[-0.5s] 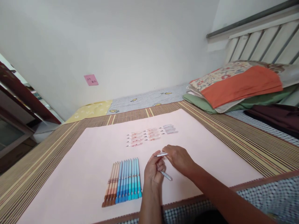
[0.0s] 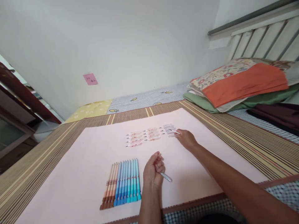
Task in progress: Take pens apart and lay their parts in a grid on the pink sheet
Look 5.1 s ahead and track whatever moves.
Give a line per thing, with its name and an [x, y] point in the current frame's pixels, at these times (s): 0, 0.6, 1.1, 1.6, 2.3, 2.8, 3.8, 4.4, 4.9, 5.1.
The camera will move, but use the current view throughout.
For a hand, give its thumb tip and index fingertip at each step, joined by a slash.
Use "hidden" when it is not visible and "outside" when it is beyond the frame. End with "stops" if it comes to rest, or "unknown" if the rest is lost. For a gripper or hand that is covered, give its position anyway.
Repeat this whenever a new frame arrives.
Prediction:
white pen body with dark tip: [175, 132] [174, 131] [176, 129] [173, 138] [173, 136] stops
translucent grey pen barrel: [166, 177] [166, 177] [166, 176] [166, 177] [166, 176] [166, 177] [166, 177] [167, 177] [164, 169] [165, 166]
left hand: [159, 153]/[158, 154] [159, 152]/[159, 154] [159, 153]/[158, 154] [158, 153]/[158, 154] [158, 153]/[159, 154] [158, 153]/[159, 154] [159, 153]/[159, 154] [159, 153]/[159, 154] [146, 150]/[151, 149] [147, 150]/[152, 149]
right hand: [177, 135]/[175, 135] [177, 134]/[175, 134] [178, 132]/[177, 132] [176, 137]/[175, 137] [179, 133]/[178, 135] [180, 135]/[182, 135] [177, 134]/[180, 135] [178, 134]/[181, 136] [163, 171]/[164, 168] [163, 167]/[163, 169]

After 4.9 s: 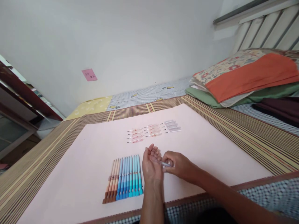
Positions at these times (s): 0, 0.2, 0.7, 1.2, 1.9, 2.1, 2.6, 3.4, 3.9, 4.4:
translucent grey pen barrel: [165, 164] [166, 162] [178, 138] [176, 133] stops
left hand: [148, 146]/[152, 145] [148, 146]/[153, 145] [155, 147]/[157, 146] stops
right hand: [165, 166]/[165, 164] [165, 163]/[164, 165] [180, 137]/[180, 137] [180, 132]/[178, 133] [180, 132]/[178, 133] [179, 131]/[178, 133] [180, 132]/[178, 133] [179, 131]/[177, 130] [179, 131]/[177, 130] [186, 131]/[184, 127]

